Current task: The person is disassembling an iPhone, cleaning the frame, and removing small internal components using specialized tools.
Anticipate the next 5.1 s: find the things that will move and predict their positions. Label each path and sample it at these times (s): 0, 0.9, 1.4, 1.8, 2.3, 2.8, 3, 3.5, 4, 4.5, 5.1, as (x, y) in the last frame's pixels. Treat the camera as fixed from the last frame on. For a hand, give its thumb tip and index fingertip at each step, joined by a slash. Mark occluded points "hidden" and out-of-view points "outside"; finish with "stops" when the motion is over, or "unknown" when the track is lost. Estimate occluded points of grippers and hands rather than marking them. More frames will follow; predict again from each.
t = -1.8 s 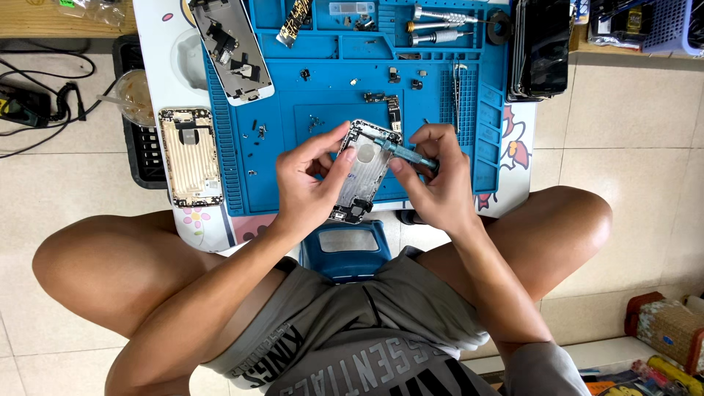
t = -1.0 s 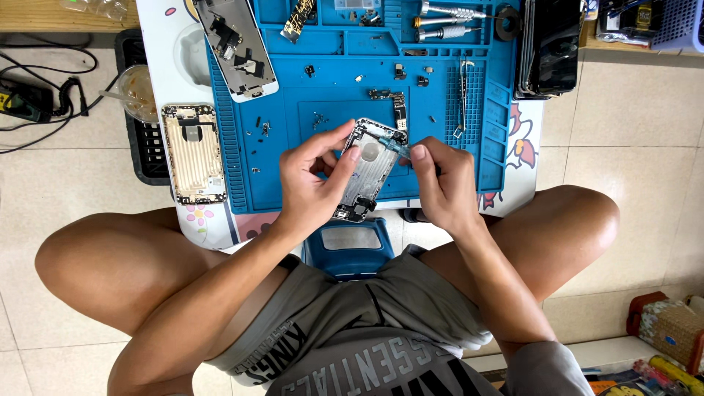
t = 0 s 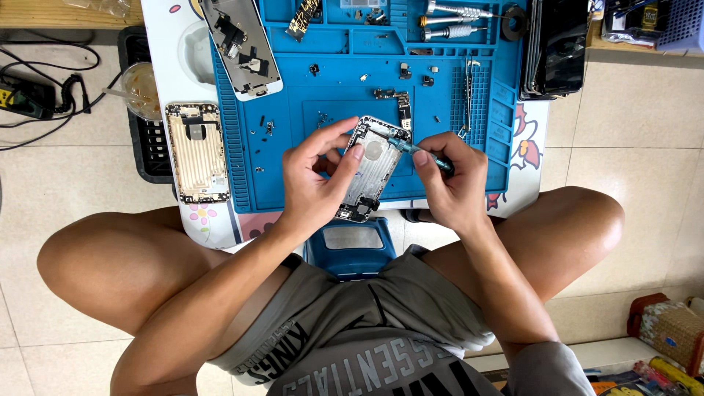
silver iPhone rear housing: (371, 168) (295, 114) (314, 126) (320, 130) (329, 135) (364, 159) (368, 164) stops
teal precision screwdriver: (416, 152) (395, 150) (400, 146) (404, 142) (410, 138) (412, 147) (411, 152) (408, 156) (407, 157) stops
left hand: (356, 149)/(354, 121) (271, 85)/(255, 56) (296, 99)/(281, 68) (302, 104)/(290, 73) (313, 108)/(302, 77) (348, 139)/(348, 107) (352, 143)/(352, 113) (354, 147)/(354, 117) (354, 148)/(354, 118) (352, 148)/(352, 118) (349, 147)/(349, 116)
right hand: (422, 149)/(416, 155) (383, 150)/(372, 131) (388, 149)/(368, 132) (380, 149)/(361, 128) (420, 143)/(408, 127) (416, 150)/(410, 136) (412, 154)/(409, 143) (406, 156)/(407, 147) (406, 156)/(408, 149) (406, 157)/(405, 148) (427, 162)/(420, 155)

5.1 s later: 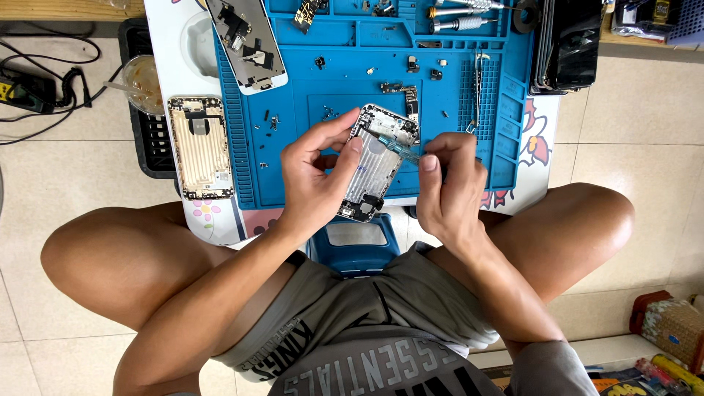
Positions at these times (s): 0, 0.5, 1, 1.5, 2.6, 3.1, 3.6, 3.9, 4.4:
silver iPhone rear housing: (374, 163) (380, 169) (378, 166) (377, 166) (375, 165) (316, 122) (324, 126) (329, 132) (337, 139)
teal precision screwdriver: (411, 157) (414, 153) (409, 155) (413, 155) (436, 149) (405, 154) (395, 152) hidden hidden
left hand: (356, 143)/(356, 112) (365, 153)/(365, 124) (360, 150)/(361, 121) (359, 149)/(360, 120) (354, 145)/(353, 111) (291, 96)/(264, 67) (302, 101)/(271, 70) (306, 106)/(276, 76) (318, 113)/(291, 82)
right hand: (437, 159)/(429, 151) (417, 153)/(416, 161) (426, 149)/(408, 167) (403, 162)/(420, 150) (445, 149)/(437, 153) (404, 156)/(406, 148) (403, 158)/(398, 150) (387, 158)/(373, 144) (387, 163)/(373, 140)

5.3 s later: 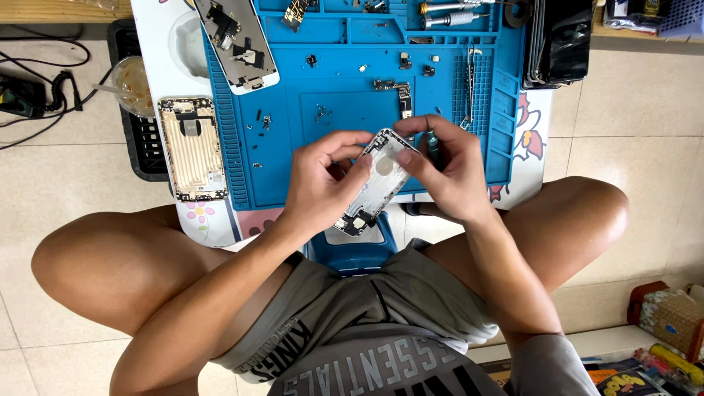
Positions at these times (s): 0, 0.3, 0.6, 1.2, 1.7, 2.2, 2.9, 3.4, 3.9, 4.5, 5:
silver iPhone rear housing: (374, 183) (383, 190) (382, 193) (384, 193) (384, 193) (382, 195) (386, 197) (385, 200) (389, 190) (392, 200) (389, 203)
teal precision screwdriver: (433, 146) (426, 150) (426, 151) (429, 151) (426, 153) (424, 154) (424, 157) (425, 159) (442, 174) (447, 208) (449, 214)
left hand: (368, 159)/(376, 139) (379, 169)/(386, 149) (379, 171)/(387, 150) (382, 173)/(389, 154) (380, 172)/(390, 156) (384, 173)/(390, 158) (383, 172)/(395, 159) (385, 177)/(394, 163) (390, 186)/(398, 169) (397, 195)/(405, 200) (400, 204)/(407, 199)
right hand: (396, 154)/(396, 127) (387, 155)/(388, 142) (386, 153)/(389, 143) (389, 155)/(396, 142) (388, 157)/(391, 150) (387, 158)/(392, 151) (393, 164)/(391, 158) (388, 165)/(394, 160) (394, 171)/(412, 174) (402, 192)/(418, 193) (403, 200)/(416, 196)

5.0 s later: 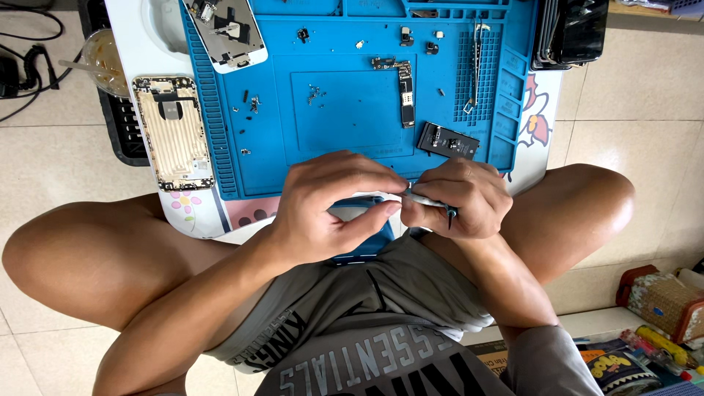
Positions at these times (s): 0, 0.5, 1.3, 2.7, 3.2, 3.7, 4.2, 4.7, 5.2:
silver iPhone rear housing: (387, 198) (385, 206) (390, 209) (383, 228) (411, 254) (404, 252) (376, 187) (368, 188) (361, 185)
teal precision screwdriver: (451, 210) (440, 222) (437, 225) (410, 180) (423, 177) (429, 181) (428, 153) (428, 168) (425, 181)
left hand: (399, 201)/(407, 195) (388, 202)/(397, 205) (390, 209)/(391, 210) (375, 211)/(387, 194) (398, 226)/(411, 190) (403, 232)/(412, 198) (380, 160)/(380, 149) (370, 154)/(369, 153) (371, 168)/(366, 160)
right hand: (402, 194)/(416, 189) (392, 209)/(406, 201) (391, 210)/(404, 201) (373, 210)/(393, 197) (416, 225)/(409, 206) (413, 230)/(412, 207) (382, 150)/(394, 151) (381, 158)/(383, 142) (380, 169)/(382, 151)

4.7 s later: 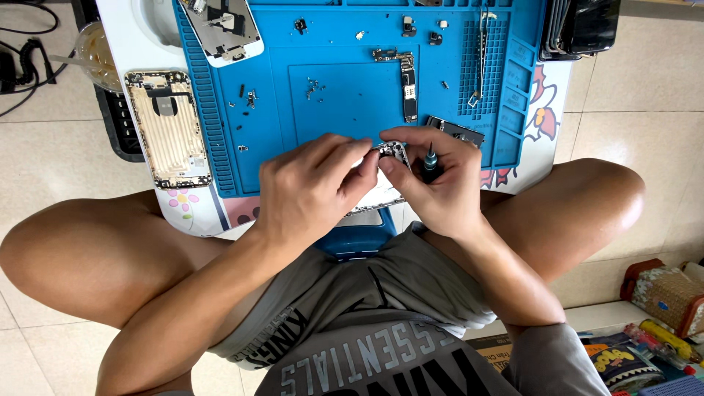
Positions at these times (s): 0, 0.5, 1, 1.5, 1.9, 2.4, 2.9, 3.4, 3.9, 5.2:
silver iPhone rear housing: (368, 185) (361, 181) (358, 185) (360, 199) (361, 200) (362, 198) (360, 198) (354, 194) (342, 196) (338, 208)
teal precision screwdriver: (431, 164) (427, 177) (432, 188) (445, 202) (442, 203) (440, 198) (437, 194) (432, 182) (404, 193) (430, 253)
left hand: (370, 150)/(369, 148) (371, 163)/(366, 155) (380, 171)/(370, 159) (375, 181)/(356, 174) (382, 182)/(355, 185) (379, 184)/(373, 174) (374, 171)/(369, 168) (366, 165)/(359, 167) (359, 179)/(356, 179) (387, 210)/(376, 204)
right hand: (381, 153)/(384, 137) (381, 165)/(382, 146) (384, 171)/(389, 149) (395, 187)/(406, 161) (391, 189)/(404, 162) (387, 182)/(398, 158) (387, 179)/(393, 155) (395, 169)/(385, 154) (381, 170)/(383, 168) (400, 214)/(408, 203)

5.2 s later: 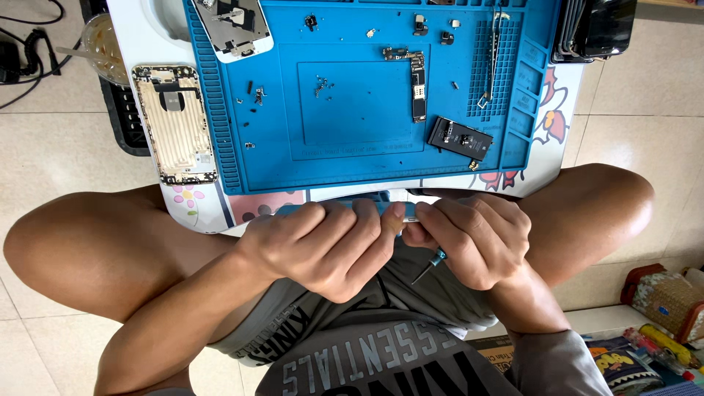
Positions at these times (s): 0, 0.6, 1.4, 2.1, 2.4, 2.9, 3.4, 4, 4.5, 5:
silver iPhone rear housing: (347, 210) (346, 206) (345, 206) (344, 207) (345, 217) (343, 214) (353, 203) (359, 196) stops
teal precision screwdriver: (439, 257) (432, 245) (427, 244) (424, 248) (436, 272) (431, 267) (441, 239) (459, 187) (454, 182) (452, 178)
left hand: (397, 214)/(385, 208) (391, 208)/(377, 201) (391, 210)/(377, 203) (398, 209)/(370, 209) (398, 235)/(388, 215) (401, 225)/(382, 211) (389, 199)/(389, 188) (377, 167)/(364, 177) (374, 164)/(362, 173) (377, 168)/(374, 165)
right hand: (409, 217)/(417, 206) (400, 219)/(408, 208) (400, 224)/(407, 209) (402, 221)/(409, 214) (412, 235)/(430, 242) (404, 238)/(414, 226) (405, 211)/(427, 216) (409, 180)/(405, 165) (405, 175)/(403, 162) (407, 167)/(406, 163)

